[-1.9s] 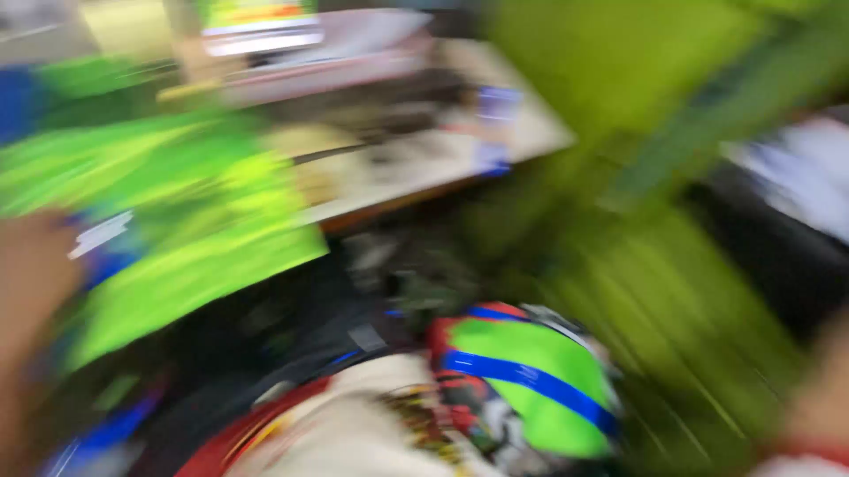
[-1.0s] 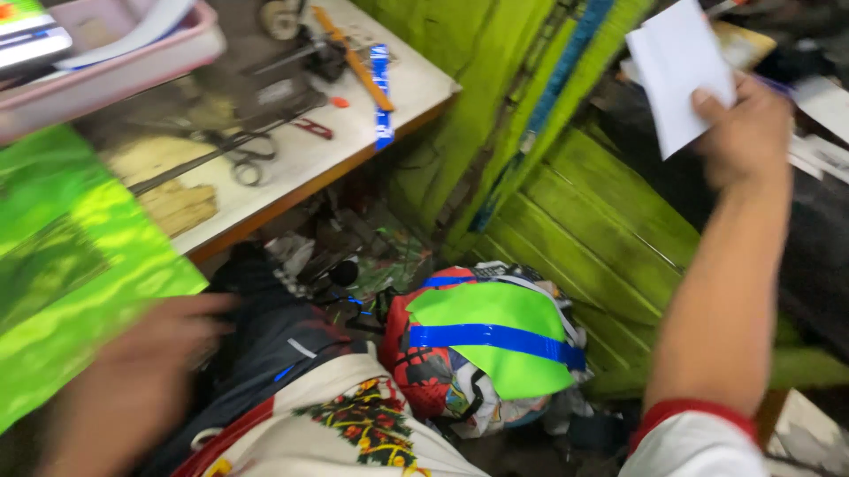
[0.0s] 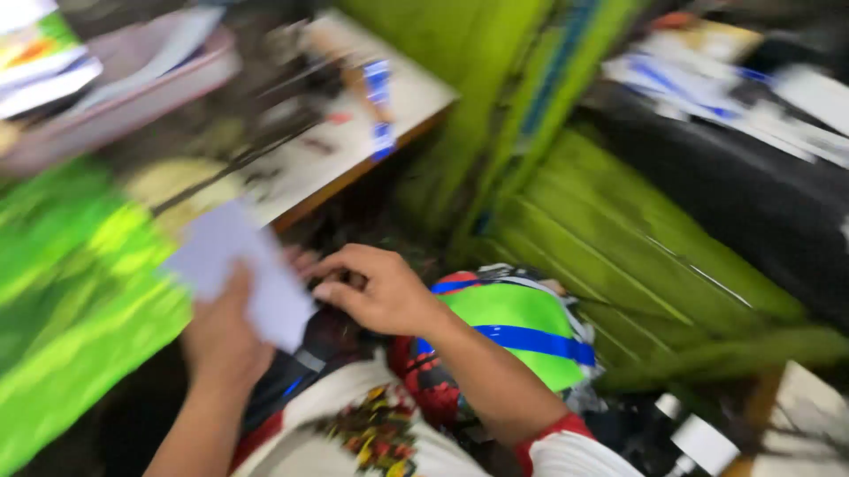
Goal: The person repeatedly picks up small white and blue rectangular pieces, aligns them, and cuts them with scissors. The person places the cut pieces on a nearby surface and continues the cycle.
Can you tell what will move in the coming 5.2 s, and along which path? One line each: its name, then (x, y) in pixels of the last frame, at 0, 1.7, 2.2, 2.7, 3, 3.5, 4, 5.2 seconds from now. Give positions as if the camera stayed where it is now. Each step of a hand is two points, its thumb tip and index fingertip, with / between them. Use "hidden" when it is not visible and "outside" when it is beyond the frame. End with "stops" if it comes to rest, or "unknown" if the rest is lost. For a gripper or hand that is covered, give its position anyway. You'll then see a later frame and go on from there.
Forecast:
white-backed blue reflective strips: (241, 272) (326, 277) (318, 306) (270, 290) (271, 302) (249, 310) (236, 297) (254, 335)
white-backed blue reflective strip: hidden hidden hidden (287, 291) (274, 249) (246, 313) (271, 297) (297, 296)
left hand: (263, 258)/(260, 241) (337, 265)/(351, 256) (311, 290)/(341, 304) (251, 279)/(298, 284) (233, 279)/(286, 260) (222, 277)/(265, 260) (192, 277)/(229, 254) (220, 276)/(252, 297)

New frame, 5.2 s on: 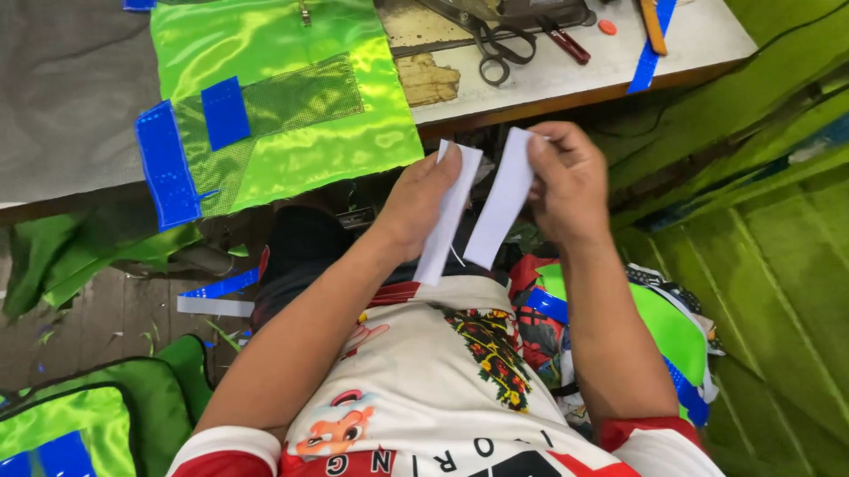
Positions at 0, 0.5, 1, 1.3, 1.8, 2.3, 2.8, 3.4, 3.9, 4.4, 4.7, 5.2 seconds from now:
white-backed blue reflective strips: (447, 212) (441, 213) (414, 176) (422, 171) (390, 184) (421, 178) (407, 176) (403, 172) (416, 180) (410, 186) (412, 188) (386, 202)
white-backed blue reflective strip: (501, 196) (449, 207) (415, 172) (434, 164) (452, 165) (440, 159) (420, 167) hidden hidden hidden hidden hidden
left hand: (461, 144)/(470, 177) (433, 144)/(457, 181) (371, 114)/(406, 145) (386, 117)/(402, 120) (367, 119)/(383, 120) (404, 129)/(392, 129) (381, 129)/(407, 115) (387, 127)/(410, 115) (410, 139)/(427, 125) (393, 136)/(414, 137) (398, 138)/(419, 139) (388, 152)/(387, 154)
right hand: (533, 140)/(530, 136) (451, 140)/(448, 136) (432, 242)/(440, 187) (442, 224)/(455, 213) (477, 203)/(483, 202) (476, 199)/(460, 189) (449, 210)/(449, 191) (451, 215)/(457, 191) (451, 215)/(459, 197) (451, 212)/(457, 200) (449, 214)/(455, 201) (523, 182)/(519, 173)

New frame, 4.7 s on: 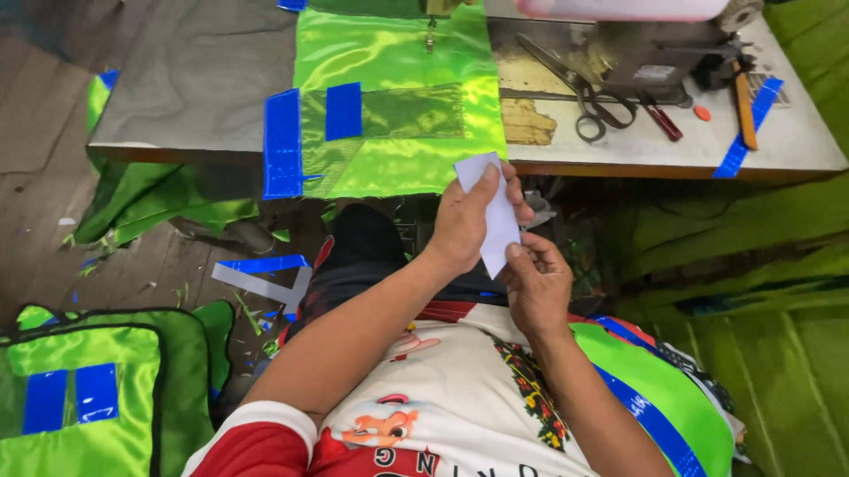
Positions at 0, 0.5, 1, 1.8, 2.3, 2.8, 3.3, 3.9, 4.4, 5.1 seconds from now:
white-backed blue reflective strips: (490, 215) (465, 222) (500, 217) (496, 222) (494, 224) (493, 227) (490, 225) (492, 228) (487, 227) (483, 219)
left hand: (496, 167)/(514, 172) (479, 177)/(477, 179) (516, 176)/(520, 187) (515, 182)/(517, 193) (510, 181)/(516, 193) (511, 185)/(514, 196) (507, 184)/(511, 195) (510, 189)/(509, 198) (504, 188)/(506, 198) (501, 182)/(506, 185)
right hand: (513, 247)/(521, 237) (602, 233)/(598, 224) outside outside outside outside outside outside outside outside

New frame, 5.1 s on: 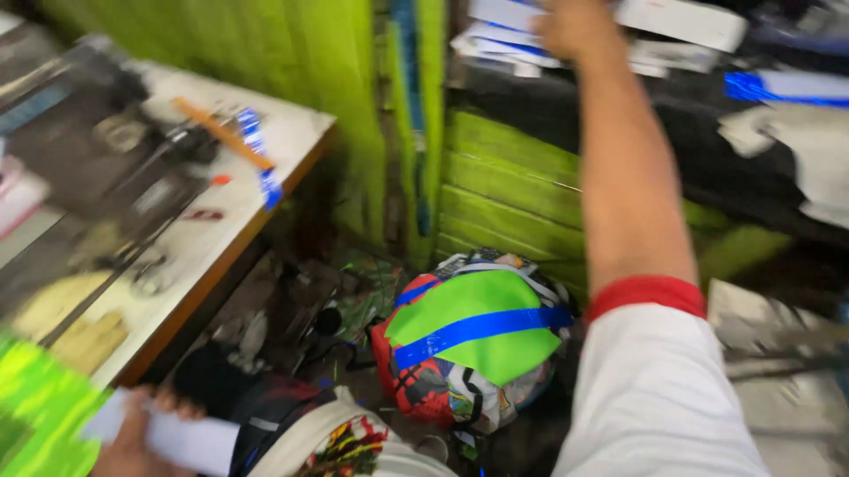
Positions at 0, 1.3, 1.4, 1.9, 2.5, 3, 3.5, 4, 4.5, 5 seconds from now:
white-backed blue reflective strips: (166, 435) outside outside outside outside outside outside outside outside outside
white-backed blue reflective strip: (511, 16) (186, 472) (182, 475) (176, 475) outside hidden hidden hidden hidden hidden
left hand: (138, 398)/(148, 392) (131, 464)/(119, 455) (124, 467)/(110, 460) (125, 469)/(111, 467) outside/(107, 472) outside/(123, 462) outside/(61, 473) outside/(75, 456) outside/(92, 452) outside/(89, 456)
right hand: (537, 19)/(542, 7) (205, 448)/(205, 451) (197, 446)/(200, 455) (186, 441)/(186, 450) (177, 455)/(180, 455) (167, 458)/(174, 430) outside/(158, 460) outside/(196, 459) outside/(209, 465) outside/(231, 464)

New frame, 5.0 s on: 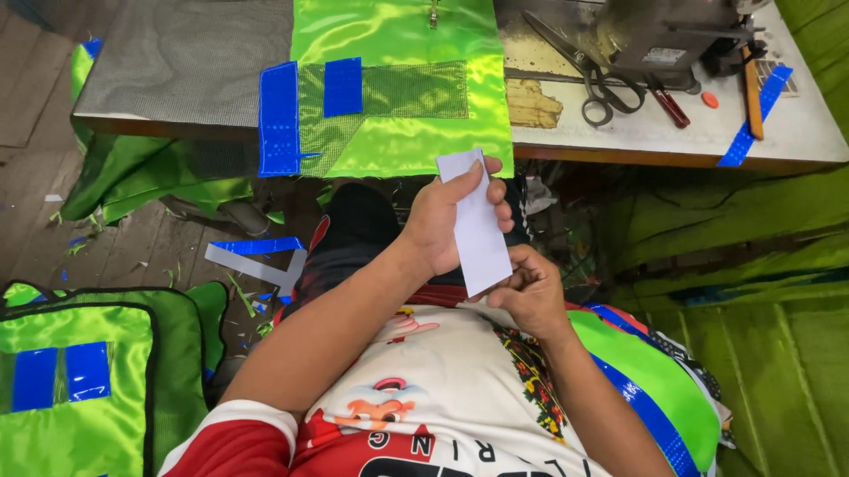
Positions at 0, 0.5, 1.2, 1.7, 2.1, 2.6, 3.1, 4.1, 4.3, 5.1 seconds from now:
white-backed blue reflective strips: (475, 221) (478, 225) (479, 208) (340, 238) (328, 250) (351, 242) (396, 245) (405, 256) (404, 255) (411, 254)
small blue reflective patch: (342, 86) (342, 86) (342, 86) (342, 86) (346, 84) (390, 249) (401, 243) (411, 251) (410, 250) (417, 253)
left hand: (483, 166)/(502, 168) (488, 171)/(504, 177) (484, 181)/(505, 188) (345, 217)/(369, 223) (332, 230)/(356, 232) (351, 225)/(373, 227) (388, 229)/(419, 240) (412, 238)/(429, 256) (414, 238)/(430, 257) (420, 244)/(430, 273)
right hand: (486, 297)/(497, 263) (483, 288)/(483, 260) (487, 257)/(484, 249) (390, 75)/(399, 74) (338, 85)/(358, 53) (405, 217)/(412, 202) (416, 226)/(431, 220) (418, 239)/(428, 215) (417, 242)/(426, 221) (426, 247)/(432, 229)

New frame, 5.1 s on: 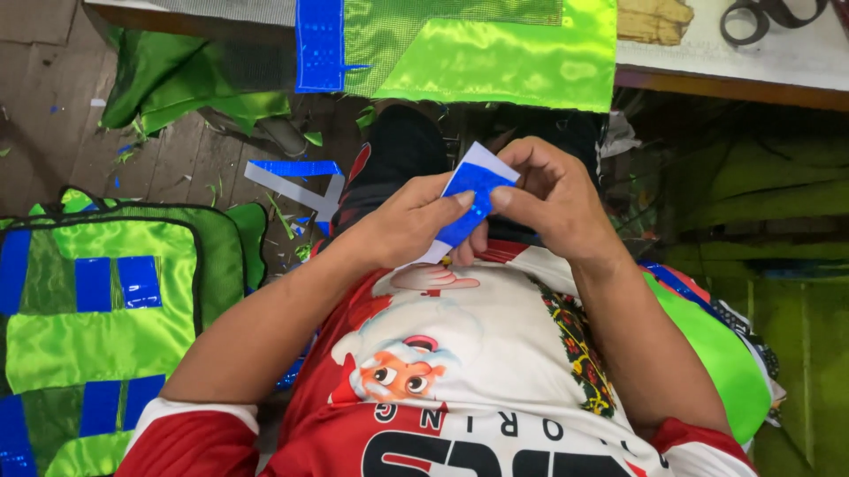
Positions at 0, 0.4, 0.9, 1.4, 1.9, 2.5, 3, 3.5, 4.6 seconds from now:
white-backed blue reflective strips: (464, 203) (462, 210) (444, 224) (460, 140) (466, 109) (392, 67) (435, 31) outside outside
small blue reflective patch: (472, 203) (468, 210) (464, 221) (478, 145) (484, 123) (409, 83) (449, 54) (418, 8) outside
large black scissors: (756, 11) (756, 11) (756, 11) (756, 11) (756, 11) (756, 11) outside outside (603, 146)
left hand: (478, 193)/(485, 228) (481, 200)/(485, 243) (481, 215)/(468, 260) (436, 131)/(482, 87) (476, 89)/(502, 62) (410, 34)/(423, 29) (447, 2)/outside outside outside
right hand: (483, 196)/(492, 173) (491, 197)/(497, 187) (491, 207)/(497, 201) (526, 142)/(533, 150) (527, 137)/(527, 142) outside outside (739, 5)/(758, 5) (559, 283)/(543, 227)

